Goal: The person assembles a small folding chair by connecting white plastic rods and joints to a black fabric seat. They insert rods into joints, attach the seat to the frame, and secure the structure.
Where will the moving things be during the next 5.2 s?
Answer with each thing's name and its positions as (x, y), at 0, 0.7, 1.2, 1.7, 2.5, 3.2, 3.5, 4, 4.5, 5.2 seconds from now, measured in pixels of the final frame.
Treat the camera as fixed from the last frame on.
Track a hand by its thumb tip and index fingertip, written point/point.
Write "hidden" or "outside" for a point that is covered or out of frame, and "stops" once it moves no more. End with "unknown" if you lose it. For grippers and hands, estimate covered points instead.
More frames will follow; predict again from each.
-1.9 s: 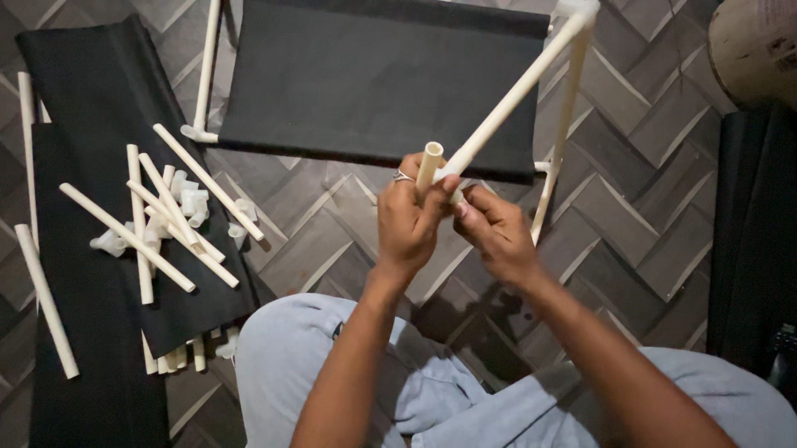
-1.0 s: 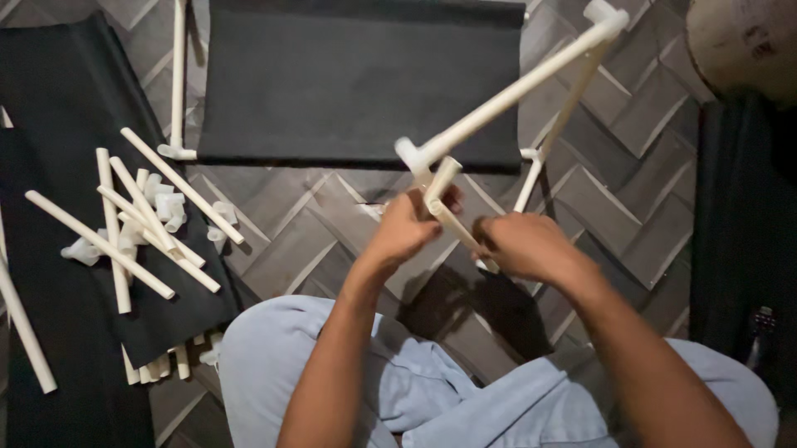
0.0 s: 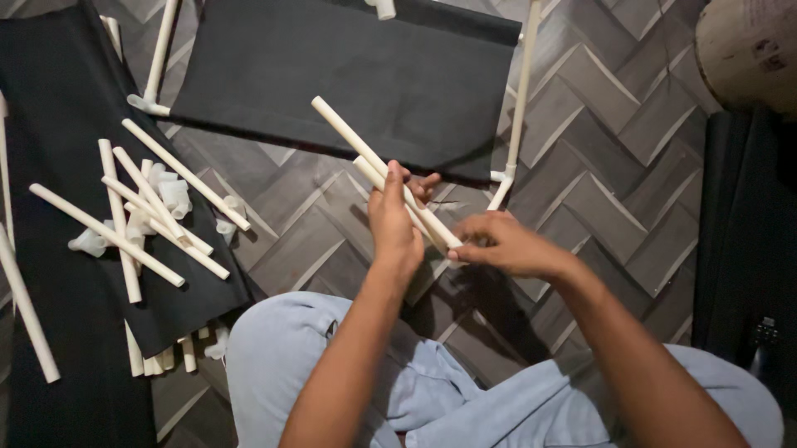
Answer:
white rod frame with joints: (524, 87) (547, 71) (504, 74) (504, 74) (523, 76) (538, 105) (539, 91) (579, 127) (590, 127) (561, 141)
short white plastic rod: (401, 205) (345, 190) (203, 241) (170, 254) stops
white plastic rod: (386, 174) (333, 161) (184, 201) (141, 229) (148, 232) stops
white plastic joint: (457, 259) (504, 221) (539, 193) (539, 193) (461, 173) (449, 183) (443, 188) (434, 196) (435, 195) (438, 212)
white plastic joint: (382, 7) (433, 16) hidden hidden (387, 31) (399, 55) (393, 44) (437, 55) (444, 61) (407, 89)
short white plastic rod: (499, 195) (505, 188) (446, 200) (446, 200) (489, 168) (471, 222) (474, 202) (504, 210) (511, 211) (515, 216)
short white plastic rod: hidden hidden hidden hidden (445, 10) (466, 31) (460, 17) (508, 44) (515, 45) (471, 74)
left hand: (390, 165)/(405, 172) (344, 156)/(355, 141) (217, 203)/(216, 191) (159, 244)/(135, 237) (427, 195)/(424, 182) (422, 218)/(427, 190) (427, 215)/(431, 206) (423, 188)/(426, 177) (438, 184)/(443, 180) (459, 213)/(428, 193)
right hand: (448, 257)/(448, 243) (493, 249)/(490, 228) (451, 245)/(452, 232) (454, 244)/(453, 234) (489, 199)/(486, 184) (481, 230)/(474, 219) (482, 211)/(488, 208) (458, 207)/(456, 201) (447, 208)/(457, 203) (472, 215)/(459, 202)

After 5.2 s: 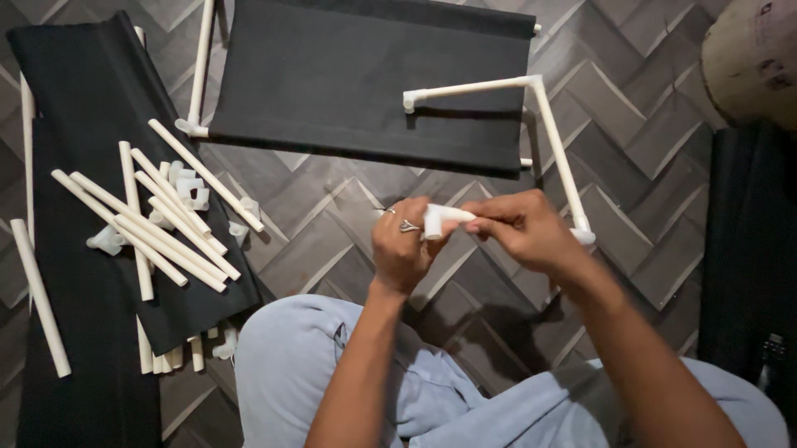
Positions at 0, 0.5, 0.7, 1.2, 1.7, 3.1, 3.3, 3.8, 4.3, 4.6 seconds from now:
white rod frame with joints: (559, 156) (633, 110) (624, 128) (604, 146) (541, 207) (580, 195) (590, 194) (597, 162) (606, 178) (688, 190)
white plastic joint: (437, 220) (414, 216) (440, 211) (413, 224) (380, 216) (414, 238) (413, 243) (410, 255) (407, 268) (406, 276)
white plastic joint: (411, 100) (486, 96) (463, 90) (455, 101) (447, 109) (449, 272) (457, 261) (442, 235) (458, 244) (409, 249)
short white plastic rod: (511, 227) (531, 217) (542, 217) (519, 235) (472, 305) (562, 274) (572, 281) (606, 254) (618, 311) (621, 286)
short white plastic rod: (473, 87) (552, 49) (535, 62) (526, 71) (503, 127) (520, 215) (523, 208) (527, 167) (537, 163) (681, 141)
left hand: (457, 222)/(428, 201) (432, 199)/(422, 228) (459, 229)/(432, 190) (390, 189)/(386, 205) (376, 196)/(376, 187) (459, 243)/(449, 187) (465, 243)/(482, 227) (470, 231)/(457, 230) (470, 220)/(465, 236) (405, 219)/(417, 230)
right hand: (470, 224)/(458, 212) (460, 223)/(469, 219) (480, 218)/(476, 207) (439, 237)/(448, 221) (468, 306)/(473, 295) (568, 166)/(552, 176) (566, 159)/(555, 166) (478, 215)/(471, 211) (496, 205)/(489, 203) (616, 145)/(618, 143)

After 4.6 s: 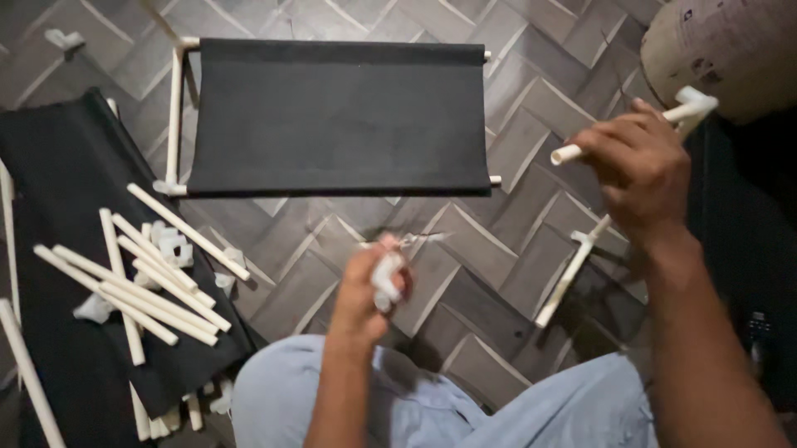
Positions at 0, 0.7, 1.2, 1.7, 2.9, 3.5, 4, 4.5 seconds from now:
white rod frame with joints: (635, 180) (439, 235) (429, 239) (376, 165) (357, 138) (367, 136) (366, 135) (526, 157)
white plastic joint: (384, 296) (285, 253) (127, 311) (103, 327) stops
white plastic joint: (389, 268) (288, 228) (167, 293) (180, 293) stops
short white plastic rod: (563, 286) hidden hidden (349, 266) (455, 273) (471, 274) (525, 209) (490, 251)
short white plastic rod: (623, 134) (483, 144) (470, 146) (505, 82) hidden hidden hidden (647, 146)
left hand: (379, 239)/(392, 249) (278, 230)/(275, 221) (79, 336)/(102, 319) (304, 226)/(308, 218) (375, 225)/(382, 233) (379, 218)/(384, 230) (373, 227)/(375, 223) (445, 271)/(434, 236)
right hand: (565, 145)/(568, 143) (411, 304)/(400, 301) (405, 303)/(399, 291) (392, 324)/(386, 318) (409, 281)/(401, 267) (403, 280)/(402, 267) (482, 221)/(498, 221) (479, 182)/(470, 203)

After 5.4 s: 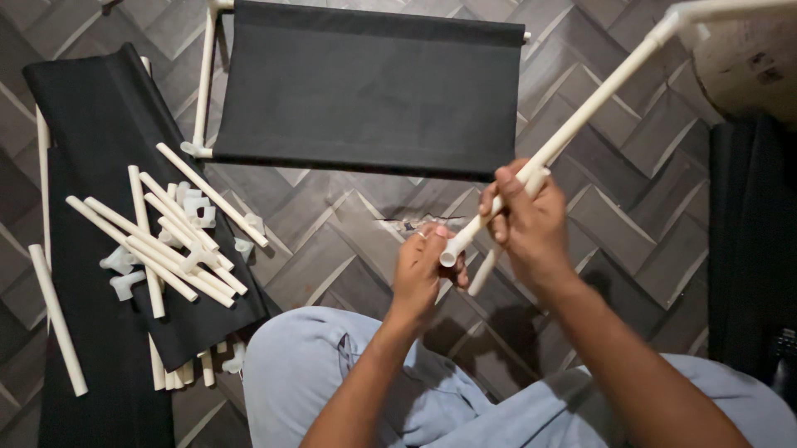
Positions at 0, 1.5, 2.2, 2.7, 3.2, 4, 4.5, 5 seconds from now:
white rod frame with joints: (573, 124) (529, 244) (556, 309) (508, 289) (508, 264) (517, 296) (483, 272) (471, 273)
short white plastic rod: (508, 236) (529, 228) (529, 272) (496, 245) (521, 233) (484, 257) (501, 246) (503, 262)
short white plastic rod: (741, 6) (421, 133) (308, 113) (502, 232) (522, 177) (430, 239) (447, 247) (452, 246)
left hand: (437, 230)/(454, 244) (423, 219)/(421, 221) (335, 187)/(339, 196) (445, 249)/(452, 232) (483, 267)/(488, 272) (422, 217)/(452, 218) (470, 235)/(488, 241) (481, 245)/(486, 237)
right hand: (514, 168)/(509, 173) (450, 247)/(442, 223) (451, 279)/(478, 277) (461, 232)/(455, 216) (513, 168)/(506, 176) (435, 260)/(437, 249) (484, 187)/(481, 183) (470, 191)/(458, 198)

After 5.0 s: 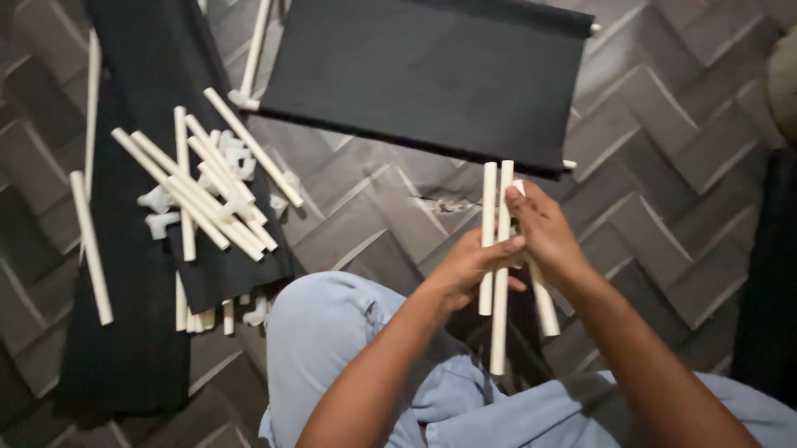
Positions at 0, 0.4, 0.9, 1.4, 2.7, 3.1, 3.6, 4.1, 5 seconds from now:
black fabric seat panel with rods: (423, 75) (423, 75) (423, 75) (423, 75) (558, 103) (563, 120) (515, 91) (537, 96) (563, 107)
white rod frame with joints: (502, 268) (486, 240) (175, 249) (184, 266) stops
short white plastic rod: (536, 261) (510, 243) (142, 226) (189, 245) stops
short white plastic rod: (487, 239) (461, 222) (119, 227) (145, 236) (156, 237) stops
short white plastic rod: hidden hidden hidden hidden hidden (378, 37) (408, 172) (509, 206) (549, 311)
left hand: (517, 241)/(522, 233) (502, 217)/(501, 203) (183, 218)/(178, 205) (154, 232)/(127, 225) (366, 179)/(364, 170) (368, 183)/(366, 175) (410, 200)/(408, 173) (443, 209)/(444, 189) (503, 222)/(505, 205)
right hand: (513, 184)/(497, 191) (527, 194)/(497, 177) (483, 211)/(467, 218) (470, 238)/(466, 234) (539, 186)/(542, 165) (440, 227)/(437, 223) (564, 222)/(559, 213) (508, 202)/(501, 196) (500, 273)/(495, 279)

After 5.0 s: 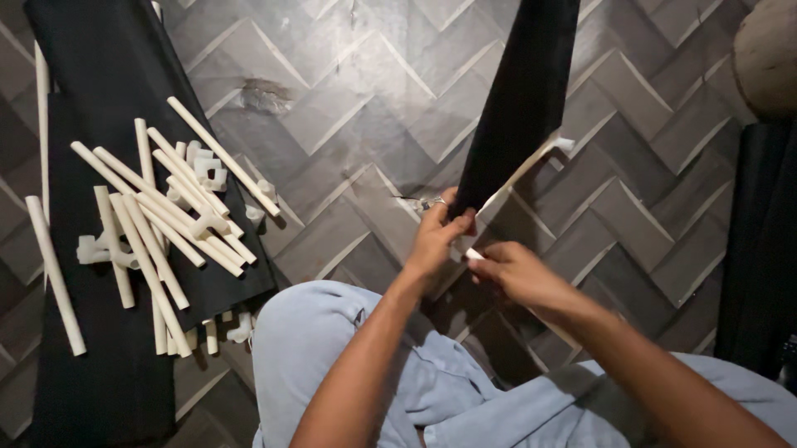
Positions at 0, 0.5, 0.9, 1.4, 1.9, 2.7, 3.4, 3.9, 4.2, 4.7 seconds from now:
black fabric seat panel with rods: (526, 93) (523, 98) (535, 97) (530, 97) (544, 106) (551, 113) (470, 81) (479, 83) (507, 83) (475, 76)
short white plastic rod: (523, 299) (524, 313) (521, 325) (522, 328) (526, 334) (516, 306) (514, 228) (523, 217) (526, 214) (590, 191)
left hand: (474, 212)/(476, 195) (472, 211)/(467, 206) (480, 207)/(469, 211) (482, 204)/(473, 208) (491, 204)/(484, 197) (490, 198)/(478, 197) (436, 186)/(422, 178) (468, 194)/(450, 199) (444, 188)/(440, 200) (388, 187)/(402, 189)
right hand: (474, 263)/(470, 270) (461, 255)/(466, 273) (467, 262)/(471, 279) (465, 263)/(473, 282) (477, 276)/(482, 289) (466, 290)/(487, 297) (477, 225)/(465, 200) (471, 212)/(469, 202) (477, 211)/(469, 203) (561, 148)/(556, 149)

